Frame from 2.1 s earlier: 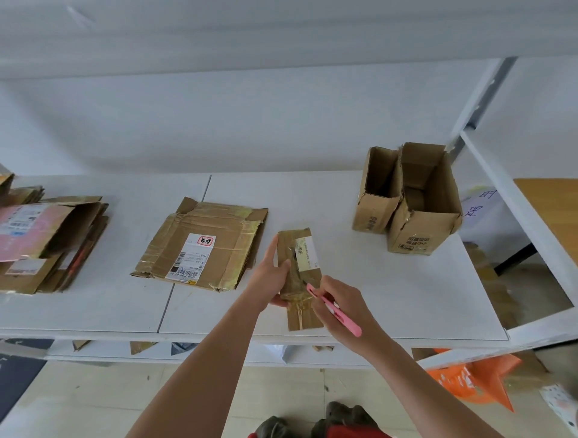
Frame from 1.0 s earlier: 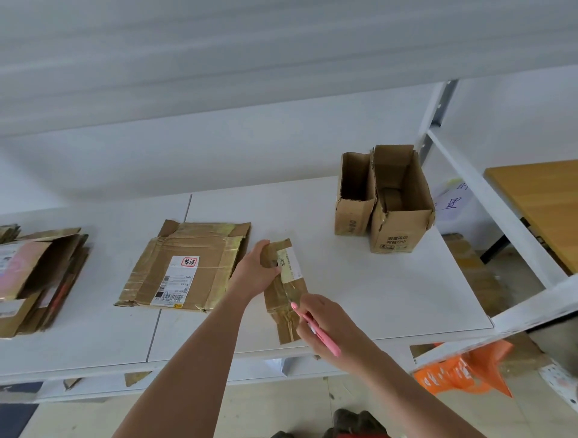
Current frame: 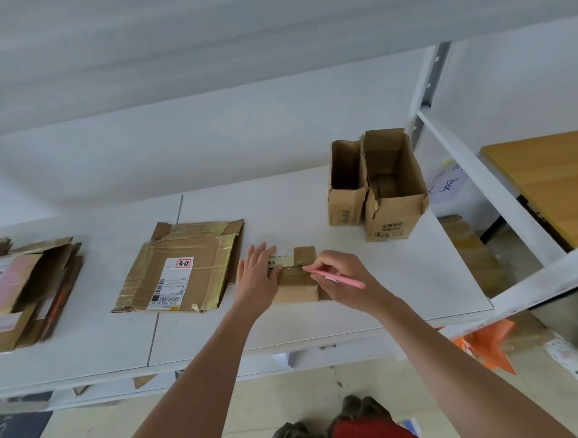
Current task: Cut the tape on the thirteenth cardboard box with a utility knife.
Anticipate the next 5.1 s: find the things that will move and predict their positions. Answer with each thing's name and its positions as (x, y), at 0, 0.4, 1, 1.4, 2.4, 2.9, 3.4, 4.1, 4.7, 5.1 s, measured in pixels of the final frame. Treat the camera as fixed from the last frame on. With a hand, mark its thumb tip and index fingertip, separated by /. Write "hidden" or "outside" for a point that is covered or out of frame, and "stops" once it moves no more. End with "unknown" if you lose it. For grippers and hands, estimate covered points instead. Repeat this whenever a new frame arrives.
pink utility knife: (335, 277) (350, 271) (362, 268) (358, 275) (365, 304) (366, 298) (352, 271) (348, 269) (352, 289) (369, 289)
small taped cardboard box with white and yellow label: (291, 275) (292, 275) (291, 274) (291, 274) (292, 275) (278, 281) (285, 264) stops
left hand: (275, 263)/(271, 244) (275, 264)/(272, 244) (285, 286)/(273, 245) (285, 286)/(274, 247) (286, 284)/(271, 247) (275, 258)/(241, 246) (286, 267)/(263, 249) (284, 266)/(263, 241) stops
right hand: (312, 273)/(311, 273) (326, 272)/(322, 269) (338, 257)/(339, 262) (334, 261)/(336, 265) (340, 290)/(344, 298) (343, 282)/(345, 287) (331, 253)/(332, 261) (326, 253)/(327, 261) (329, 275)/(332, 281) (343, 275)/(347, 279)

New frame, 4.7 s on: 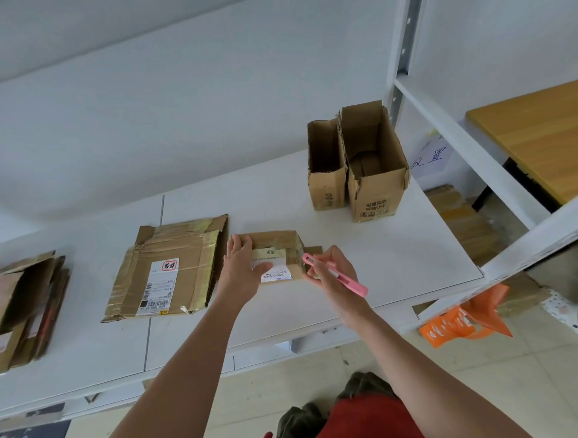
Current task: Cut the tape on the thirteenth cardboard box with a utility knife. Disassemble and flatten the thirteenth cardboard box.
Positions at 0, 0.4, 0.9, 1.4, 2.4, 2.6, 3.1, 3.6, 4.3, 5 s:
pink utility knife: (335, 275) (351, 273) (359, 266) (358, 258) stops
small taped cardboard box with white and yellow label: (274, 256) (274, 256) (278, 265) (259, 278) (264, 281) (265, 280) (247, 247) (262, 246) (271, 248) (269, 250)
left hand: (268, 260)/(247, 235) (268, 261)/(249, 236) (275, 269)/(252, 243) (260, 278)/(227, 265) (258, 283)/(233, 265) (258, 281)/(234, 263) (247, 261)/(225, 225) (256, 262)/(252, 254) (257, 258)/(254, 241) (268, 269)/(248, 248)
right hand: (314, 261)/(317, 268) (328, 261)/(332, 264) (353, 270)/(347, 235) (265, 276)/(263, 254) (270, 263)/(262, 251) (270, 259)/(263, 249) (233, 251)/(239, 208) (261, 256)/(270, 235) (303, 253)/(277, 237) (295, 249)/(288, 250)

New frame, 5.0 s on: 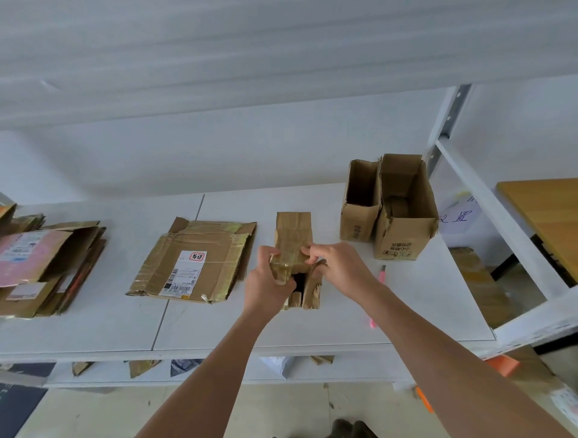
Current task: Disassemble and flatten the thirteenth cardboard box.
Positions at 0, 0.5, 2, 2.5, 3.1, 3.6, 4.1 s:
small taped cardboard box with white and yellow label: (296, 263) (296, 266) (304, 277) (294, 291) (295, 300) (291, 278) (203, 246)
left hand: (291, 280)/(279, 257) (268, 289)/(284, 258) (283, 275)/(261, 247) (252, 326)/(270, 295) (267, 320)/(261, 292) (263, 265)/(264, 262) (178, 274)/(145, 269)
right hand: (320, 268)/(314, 267) (323, 270)/(319, 272) (328, 253)/(327, 256) (340, 307)/(314, 291) (314, 314)/(310, 281) (320, 280)/(321, 261) (226, 247)/(233, 214)

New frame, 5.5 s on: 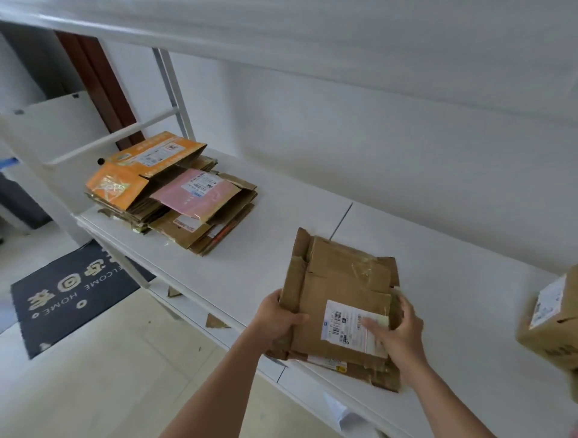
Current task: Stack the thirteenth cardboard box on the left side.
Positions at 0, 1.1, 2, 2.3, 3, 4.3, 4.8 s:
small taped cardboard box with white and yellow label: (346, 305) (118, 185) (152, 161) (153, 168) (137, 134) (204, 212) (203, 199)
large flattened cardboard box with red-stamped label: (332, 312) (127, 203) (144, 168) (140, 164) stops
left hand: (309, 318)/(298, 298) (67, 223)/(50, 211) (122, 170)/(116, 171) (126, 178)/(120, 177) (115, 146)/(117, 146) (195, 217)/(203, 200) (207, 208)/(214, 186)
right hand: (359, 320)/(392, 292) (134, 192)/(160, 165) (158, 166)/(177, 156) (154, 175)/(174, 163) (146, 142)/(156, 120) (211, 225)/(234, 215) (228, 224)/(246, 207)

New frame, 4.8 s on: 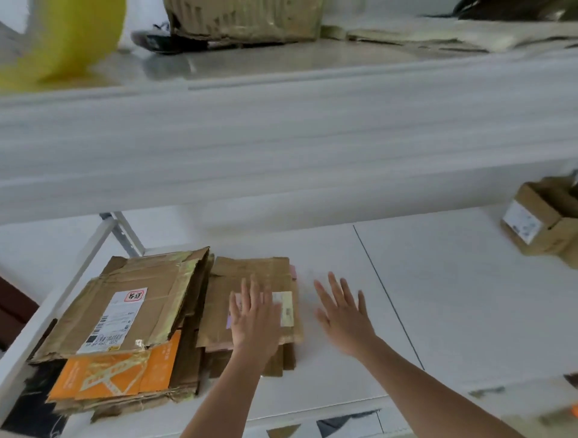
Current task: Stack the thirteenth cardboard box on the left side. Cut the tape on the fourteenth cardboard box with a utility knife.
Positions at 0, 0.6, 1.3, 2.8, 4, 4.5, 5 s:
pink utility knife: hidden outside outside outside outside (557, 250) (554, 259)
narrow taped cardboard box with white label: (539, 219) (539, 219) (539, 219) (483, 306) (495, 304) (499, 306) (498, 308)
left hand: (277, 306)/(264, 278) (502, 293)/(485, 265) outside (520, 284)/(494, 286) (532, 284)/(513, 280) stops
right hand: (316, 306)/(318, 279) (567, 303)/(563, 279) outside (539, 283)/(548, 283) (571, 236)/outside (534, 251)/(544, 260) (533, 261)/(542, 265)

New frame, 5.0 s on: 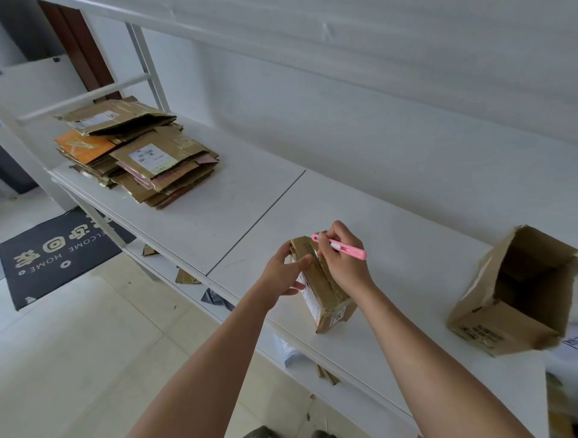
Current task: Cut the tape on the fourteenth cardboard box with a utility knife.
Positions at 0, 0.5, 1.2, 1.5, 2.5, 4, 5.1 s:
pink utility knife: (339, 246) (346, 259) (369, 299) (384, 318) (438, 320) (416, 331) (414, 302)
narrow taped cardboard box with white label: (322, 284) (325, 285) (324, 285) (326, 285) (337, 289) (329, 283) (337, 281)
left hand: (311, 253)/(302, 240) (311, 255)/(305, 246) (312, 257)/(308, 248) (313, 256)/(307, 247) (314, 262)/(292, 274) (324, 283)/(315, 241) (321, 263)/(309, 257)
right hand: (322, 236)/(329, 246) (324, 246)/(336, 256) (340, 280)/(353, 289) (353, 298)/(366, 310) (405, 289)/(409, 304) (381, 295)/(383, 306) (385, 268)/(386, 277)

